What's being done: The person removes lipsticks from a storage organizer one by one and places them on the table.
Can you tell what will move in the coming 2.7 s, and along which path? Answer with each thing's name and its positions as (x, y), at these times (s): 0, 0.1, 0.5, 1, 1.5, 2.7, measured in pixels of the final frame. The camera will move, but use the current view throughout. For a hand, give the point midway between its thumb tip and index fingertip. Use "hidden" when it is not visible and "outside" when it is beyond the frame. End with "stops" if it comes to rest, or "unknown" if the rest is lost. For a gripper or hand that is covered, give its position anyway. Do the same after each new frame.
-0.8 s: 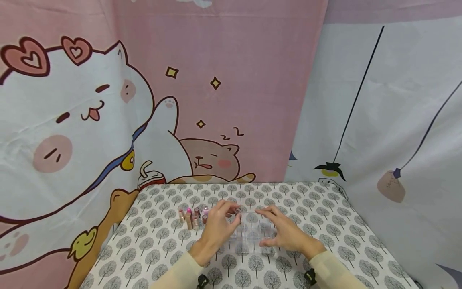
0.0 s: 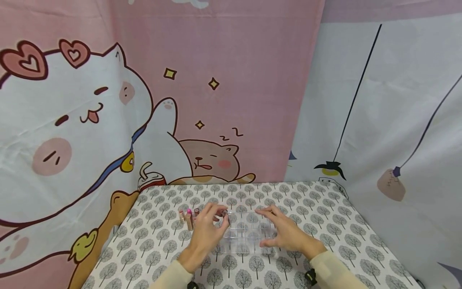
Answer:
dark-capped lipstick: (223, 215) (223, 216) (221, 219) (212, 220) (199, 220) (177, 220)
left hand: (232, 214) (231, 214) (225, 216) (215, 215) (202, 216) (185, 220)

